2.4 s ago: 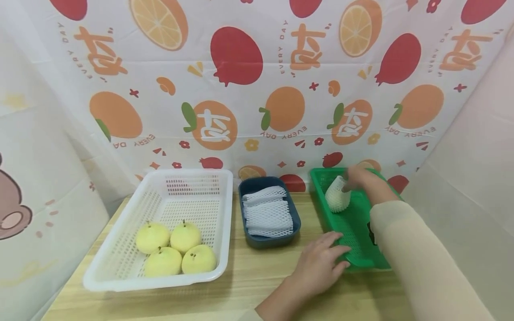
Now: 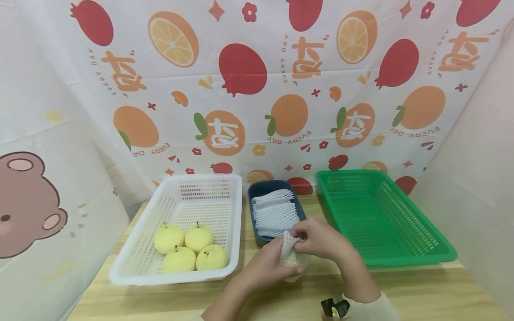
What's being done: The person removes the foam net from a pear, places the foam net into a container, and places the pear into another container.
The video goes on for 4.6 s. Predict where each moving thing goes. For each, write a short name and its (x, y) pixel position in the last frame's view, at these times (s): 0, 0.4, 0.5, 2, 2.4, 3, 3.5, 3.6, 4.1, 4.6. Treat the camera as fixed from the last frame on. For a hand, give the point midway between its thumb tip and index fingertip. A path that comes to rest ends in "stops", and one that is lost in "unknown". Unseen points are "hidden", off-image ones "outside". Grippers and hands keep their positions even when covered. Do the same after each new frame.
left hand: (288, 257) (284, 257) (283, 256) (270, 248) (272, 251) (280, 248) (277, 243) (277, 241) (273, 237) (272, 243)

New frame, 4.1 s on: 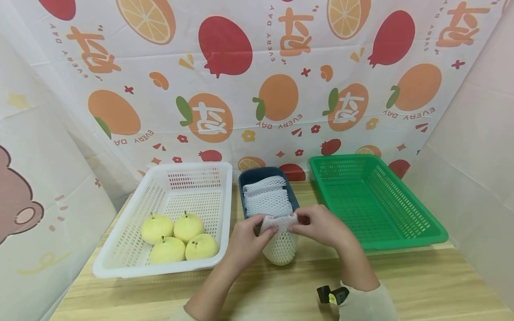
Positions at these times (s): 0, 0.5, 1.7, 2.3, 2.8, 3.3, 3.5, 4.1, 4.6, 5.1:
white foam net sleeve: (279, 238) (281, 241) (283, 245) (280, 241) (280, 237) (280, 233) (279, 231) (281, 219) (281, 216) (273, 212)
left hand: (263, 227) (262, 233) (268, 238) (263, 225) (263, 232) (263, 229) (263, 227) (263, 224) (261, 222) (257, 218)
right hand: (278, 231) (280, 237) (276, 238) (274, 227) (273, 221) (268, 230) (266, 229) (268, 217) (266, 218) (263, 220)

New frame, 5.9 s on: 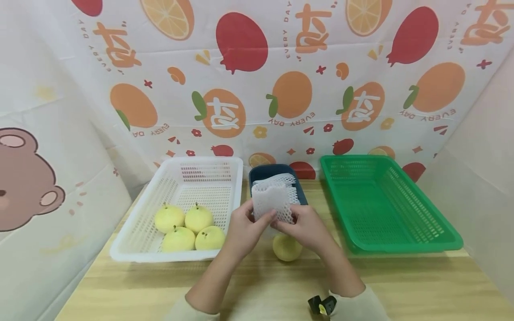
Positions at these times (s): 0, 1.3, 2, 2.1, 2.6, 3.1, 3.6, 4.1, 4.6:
white foam net sleeve: (272, 204) (278, 181) (280, 194) (281, 196) (278, 200) stops
left hand: (260, 206) (249, 193) (252, 200) (254, 202) (270, 219) stops
right hand: (261, 221) (278, 182) (281, 195) (281, 196) (278, 201) (272, 195) (265, 208) (270, 205) (276, 231)

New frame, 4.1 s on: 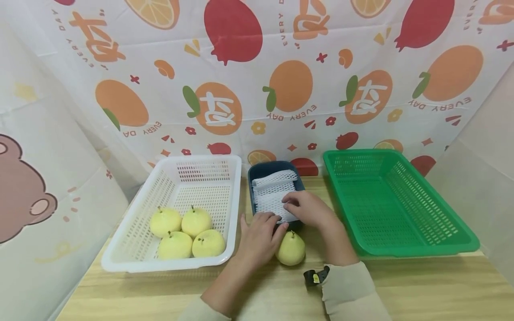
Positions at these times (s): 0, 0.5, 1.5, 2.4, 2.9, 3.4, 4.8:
yellow pear: (291, 250) (291, 250) (292, 237) (280, 217) (262, 202) (222, 192) (218, 206)
left hand: (270, 222) (269, 222) (278, 219) (268, 206) (246, 191) (209, 186) (209, 202)
right hand: (270, 206) (276, 235) (275, 221) (267, 202) (242, 202) (204, 193) (206, 199)

